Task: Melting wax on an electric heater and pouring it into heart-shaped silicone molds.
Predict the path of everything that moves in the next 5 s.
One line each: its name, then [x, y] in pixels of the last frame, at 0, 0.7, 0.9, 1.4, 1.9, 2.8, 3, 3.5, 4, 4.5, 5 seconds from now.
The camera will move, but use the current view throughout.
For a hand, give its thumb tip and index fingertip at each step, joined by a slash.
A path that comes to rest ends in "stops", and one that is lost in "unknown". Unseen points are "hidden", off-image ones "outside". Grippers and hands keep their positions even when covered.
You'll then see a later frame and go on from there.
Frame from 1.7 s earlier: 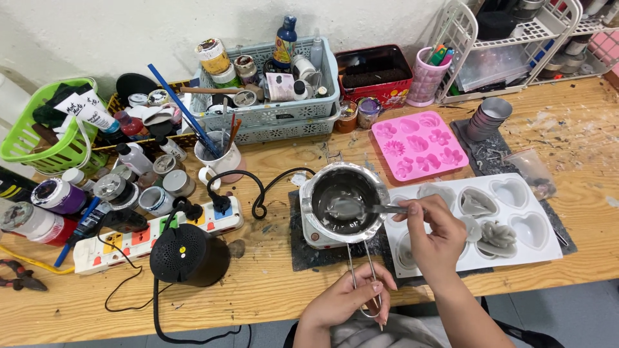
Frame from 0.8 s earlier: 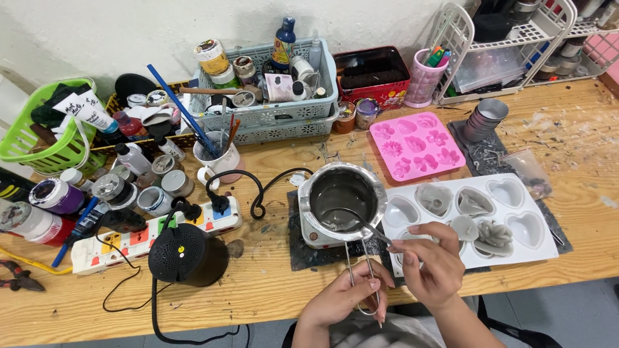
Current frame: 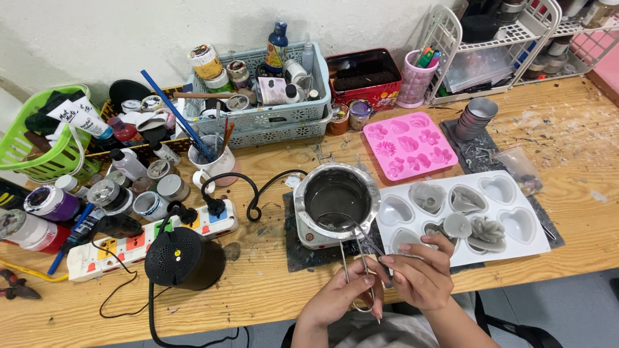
metal spoon: [360, 233] [360, 233] [361, 233] [362, 233] [363, 232] [430, 190] [496, 172] [511, 154] [408, 174] [372, 191] [369, 189]
left hand: [374, 278]/[384, 280] [373, 275]/[384, 279] [373, 276]/[384, 279] [373, 276]/[383, 279] [374, 276]/[384, 280] [372, 273]/[384, 278] [371, 272]/[383, 278] [371, 271]/[384, 277] [372, 271]/[385, 278] [368, 271]/[382, 263] [377, 270]/[391, 263]
right hand: [391, 269]/[391, 260] [393, 268]/[392, 260] [393, 267]/[392, 260] [393, 264]/[391, 258] [399, 259]/[395, 255] [496, 197]/[483, 194] [550, 185]/[537, 181] [516, 163]/[515, 163] [472, 184]/[456, 178] [401, 184]/[392, 167] [445, 230]/[457, 206]

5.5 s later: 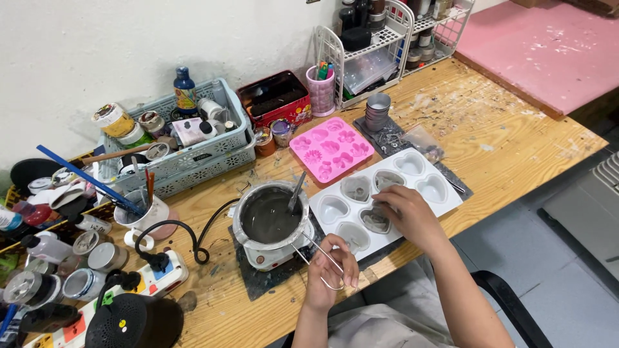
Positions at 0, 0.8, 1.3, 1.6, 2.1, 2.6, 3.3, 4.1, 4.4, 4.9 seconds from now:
metal spoon: [296, 193] [296, 193] [296, 193] [296, 193] [294, 203] [297, 203] [289, 201] [291, 201] [294, 214] [299, 207]
round gray wax disc: [380, 206] [302, 210] [288, 217] [281, 232] [281, 232] hidden hidden hidden hidden hidden
left hand: [320, 252]/[345, 251] [330, 250]/[352, 251] [330, 251]/[350, 252] [328, 250]/[347, 251] [327, 247]/[345, 251] [327, 247]/[341, 258] [329, 244]/[341, 257] stops
right hand: [381, 209]/[376, 196] [321, 207]/[318, 198] [293, 211]/[294, 208] [301, 178]/[309, 163] [307, 197]/[300, 193] [307, 199]/[302, 193] [307, 202]/[301, 195] [316, 194]/[308, 189] [311, 217]/[302, 209] [311, 207]/[306, 202]

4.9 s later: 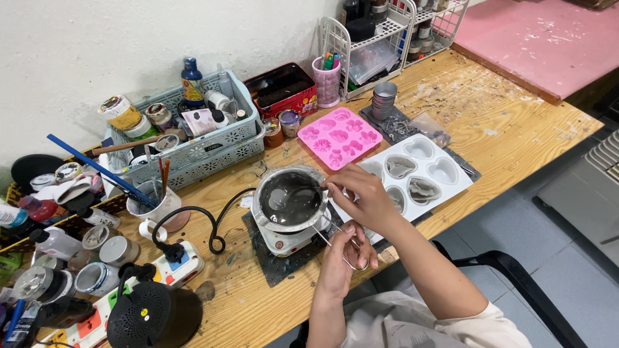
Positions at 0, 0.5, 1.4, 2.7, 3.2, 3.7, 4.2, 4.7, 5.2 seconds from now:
metal spoon: [317, 189] [308, 182] [322, 187] [310, 195] [309, 198] [314, 196] [311, 192] [307, 198] [312, 201]
right hand: [329, 188]/[324, 183] [326, 192]/[321, 184] [337, 176]/[331, 174] [328, 209]/[318, 200] [328, 206]/[320, 198] [331, 206]/[324, 198] [330, 203]/[322, 195] stops

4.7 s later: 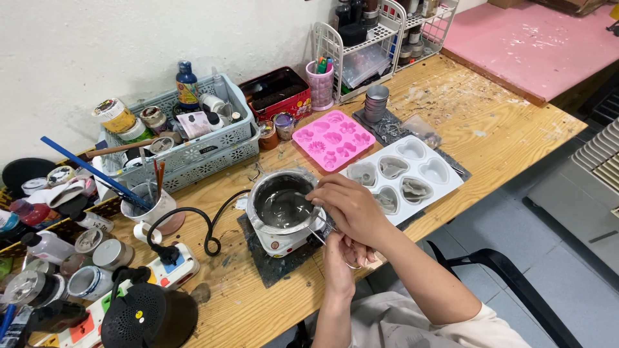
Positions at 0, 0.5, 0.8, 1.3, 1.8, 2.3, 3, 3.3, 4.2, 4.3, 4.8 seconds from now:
metal spoon: [302, 197] [307, 201] [304, 196] [308, 199] [305, 190] [315, 197] [325, 192] [318, 198] [309, 189] [310, 187] [311, 174]
left hand: [336, 228]/[349, 243] [336, 229]/[350, 244] [339, 228]/[350, 244] [338, 227]/[351, 243] [342, 230]/[353, 244] [338, 232]/[351, 245] [306, 263]/[328, 260] [298, 266]/[320, 264] [296, 264]/[319, 260] [298, 266]/[317, 257] [281, 272]/[288, 262]
right hand: [318, 202]/[313, 196] [321, 202]/[317, 197] [320, 201]/[316, 195] [324, 201]/[320, 196] [325, 200]/[317, 194] [332, 199]/[325, 193] [333, 187]/[328, 183] [332, 181]/[325, 184] [327, 202]/[321, 194] [324, 202]/[321, 194] [339, 180]/[330, 172]

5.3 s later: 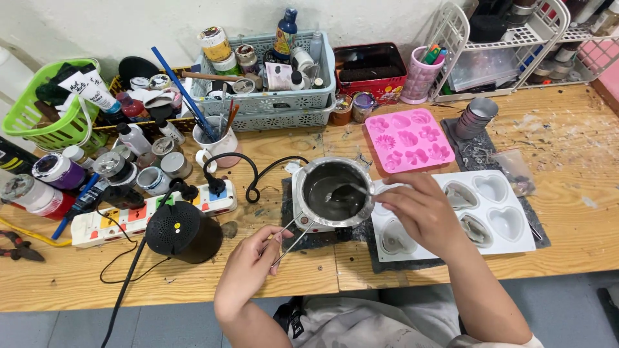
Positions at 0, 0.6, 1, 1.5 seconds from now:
right hand: [388, 205]/[380, 195] [376, 208]/[366, 196] [377, 208]/[365, 198] [382, 211]/[368, 204]

